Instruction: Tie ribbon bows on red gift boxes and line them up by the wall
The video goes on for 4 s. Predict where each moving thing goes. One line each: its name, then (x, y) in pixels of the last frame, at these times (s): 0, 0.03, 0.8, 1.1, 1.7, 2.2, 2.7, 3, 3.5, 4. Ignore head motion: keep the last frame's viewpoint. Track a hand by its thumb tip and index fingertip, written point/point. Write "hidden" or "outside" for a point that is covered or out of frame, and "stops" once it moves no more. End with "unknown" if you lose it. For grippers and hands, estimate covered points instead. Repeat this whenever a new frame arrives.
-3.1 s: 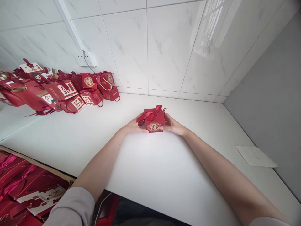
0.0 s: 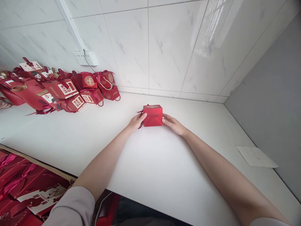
left hand: (145, 113)/(148, 116) (146, 113)/(148, 116) (147, 114)/(149, 116) (146, 114)/(149, 116) (147, 114)/(149, 116) (147, 114)/(149, 116) (146, 114)/(149, 116) (141, 110)/(151, 114) (148, 114)/(149, 108) (145, 114)/(149, 110)

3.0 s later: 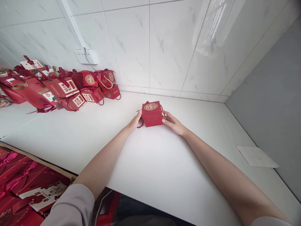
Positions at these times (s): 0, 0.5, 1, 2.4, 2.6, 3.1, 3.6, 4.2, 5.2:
red gift box with gold emblem and red cord handles: (152, 114) (151, 112) (154, 115) (153, 118) (155, 119) (157, 113) (151, 123) (147, 120) (149, 122)
left hand: (142, 109)/(152, 113) (149, 113)/(150, 107) (146, 113)/(150, 109) (150, 119)/(152, 112) (151, 121)/(152, 113) (151, 121)/(145, 121) (141, 118)/(141, 114) (128, 108)/(121, 113) (148, 127)/(146, 108)
right hand: (163, 120)/(160, 111) (160, 122)/(158, 114) (160, 122)/(159, 111) (163, 118)/(164, 118) (166, 117)/(164, 121) (170, 112)/(165, 114) (172, 111)/(168, 115) (173, 111)/(173, 109) (164, 119)/(165, 121)

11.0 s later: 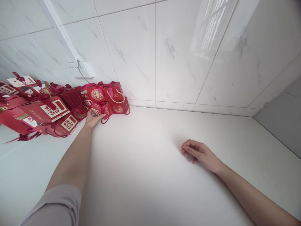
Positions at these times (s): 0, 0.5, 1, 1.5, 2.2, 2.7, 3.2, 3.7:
red gift box with white label and ribbon bow: (100, 111) (134, 115) (193, 158) (193, 158) (193, 158) (193, 158) (194, 161) (200, 188)
red gift box with gold emblem and ribbon bow: (96, 94) (96, 94) (96, 94) (96, 94) (129, 103) (162, 130) (182, 144) (182, 144)
left hand: (105, 115)/(94, 109) (131, 120)/(123, 110) (158, 135)/(159, 128) (139, 121)/(132, 118) (137, 110)/(120, 108) (165, 141)/(145, 125) (182, 157)/(177, 163) (194, 181)/(187, 162)
right hand: (185, 146)/(185, 153) (189, 146)/(187, 151) (219, 135)/(210, 133) (211, 142)/(198, 133) (207, 129)/(195, 128) (217, 130)/(202, 131) (215, 188)/(201, 135) (265, 204)/(228, 180)

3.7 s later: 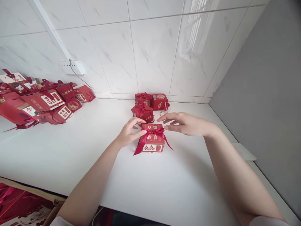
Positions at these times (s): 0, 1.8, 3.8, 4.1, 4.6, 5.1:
red gift box with white label and ribbon bow: (152, 138) (151, 145) (149, 140) (150, 140) (150, 141) (152, 144)
left hand: (146, 131)/(146, 124) (147, 130)/(144, 131) (141, 145)/(132, 152) (148, 136)/(143, 144) (149, 135)/(148, 137) (148, 139)/(148, 142)
right hand: (166, 128)/(158, 124) (158, 139)/(162, 141) unknown

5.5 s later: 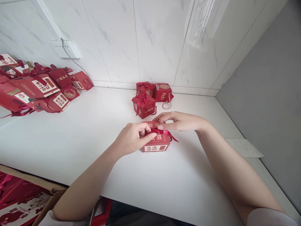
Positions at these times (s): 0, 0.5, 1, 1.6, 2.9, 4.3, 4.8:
red gift box with white label and ribbon bow: (156, 137) (158, 142) (159, 142) (156, 134) (156, 137) (159, 140) (159, 140)
left hand: (155, 134)/(146, 140) (155, 132)/(150, 141) (161, 140)/(154, 151) (152, 130)/(146, 141) (150, 138)/(145, 149) (141, 148)/(131, 155) (163, 137)/(160, 134)
right hand: (159, 128)/(160, 134) (162, 137)/(169, 140) (162, 135)/(162, 137) (163, 129)/(166, 134) (162, 129)/(170, 131) (165, 133)/(168, 135) (164, 133)/(169, 136)

